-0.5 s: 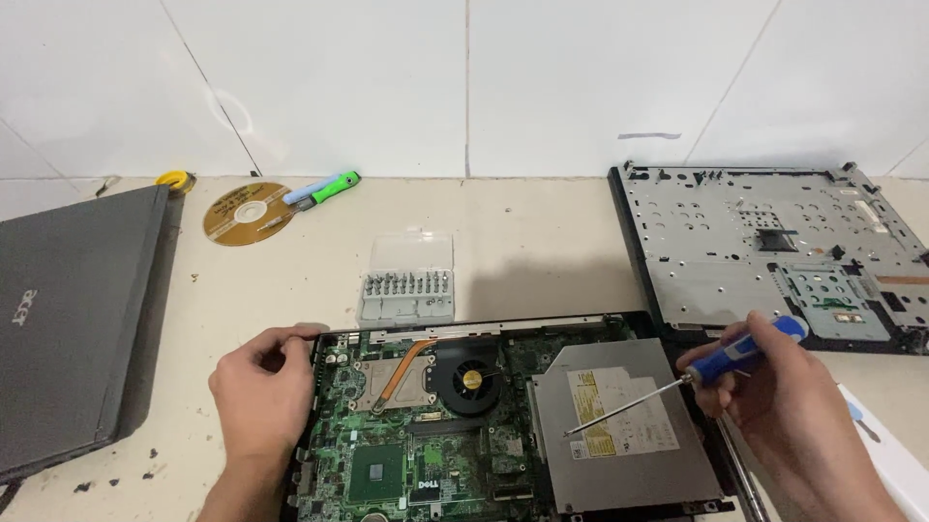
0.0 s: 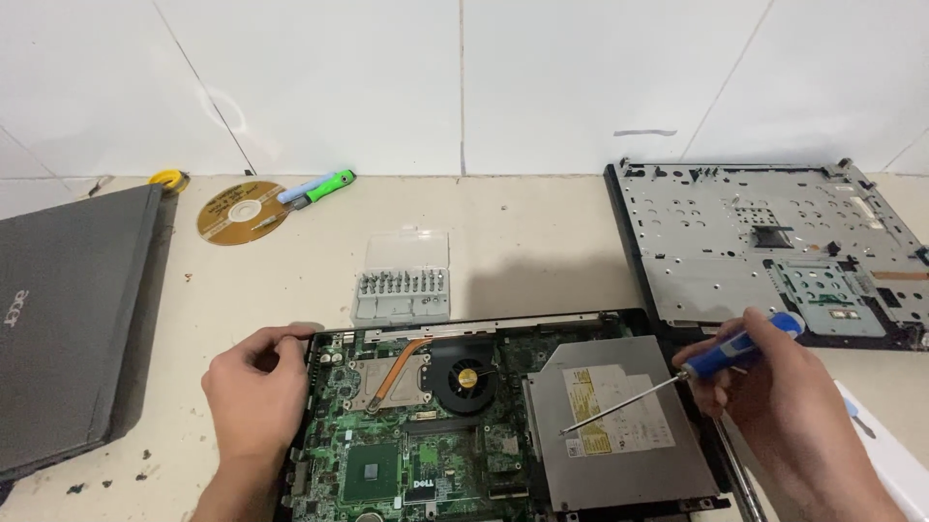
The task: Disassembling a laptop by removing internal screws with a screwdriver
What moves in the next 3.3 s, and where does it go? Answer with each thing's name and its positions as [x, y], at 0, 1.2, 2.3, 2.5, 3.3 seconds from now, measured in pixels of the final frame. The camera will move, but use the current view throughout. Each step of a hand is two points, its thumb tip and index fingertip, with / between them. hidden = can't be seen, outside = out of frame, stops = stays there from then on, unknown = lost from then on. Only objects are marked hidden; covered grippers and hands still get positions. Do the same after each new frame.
blue-handled screwdriver: [697, 368] [691, 376] [679, 383] stops
right hand: [747, 310]/[723, 342] [739, 316]/[702, 350] [714, 317]/[701, 345] stops

